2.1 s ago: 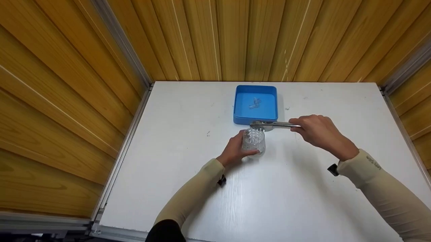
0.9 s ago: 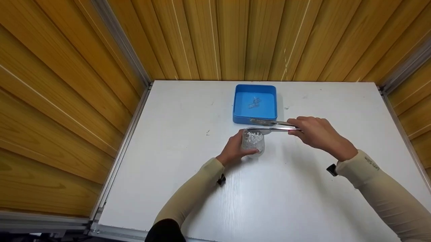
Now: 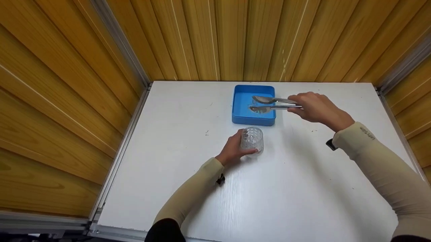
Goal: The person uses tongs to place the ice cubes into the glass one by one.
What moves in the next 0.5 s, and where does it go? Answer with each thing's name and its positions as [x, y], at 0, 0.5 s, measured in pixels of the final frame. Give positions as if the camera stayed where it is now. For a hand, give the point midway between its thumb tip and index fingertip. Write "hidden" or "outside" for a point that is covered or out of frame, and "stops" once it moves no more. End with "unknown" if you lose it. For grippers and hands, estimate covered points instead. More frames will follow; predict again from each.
metal tongs: [276, 104] [272, 96]
right hand: [293, 112] [287, 103]

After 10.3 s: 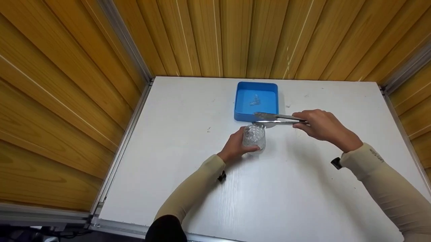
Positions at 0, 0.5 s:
metal tongs: [280, 119] [278, 104]
right hand: [297, 126] [294, 112]

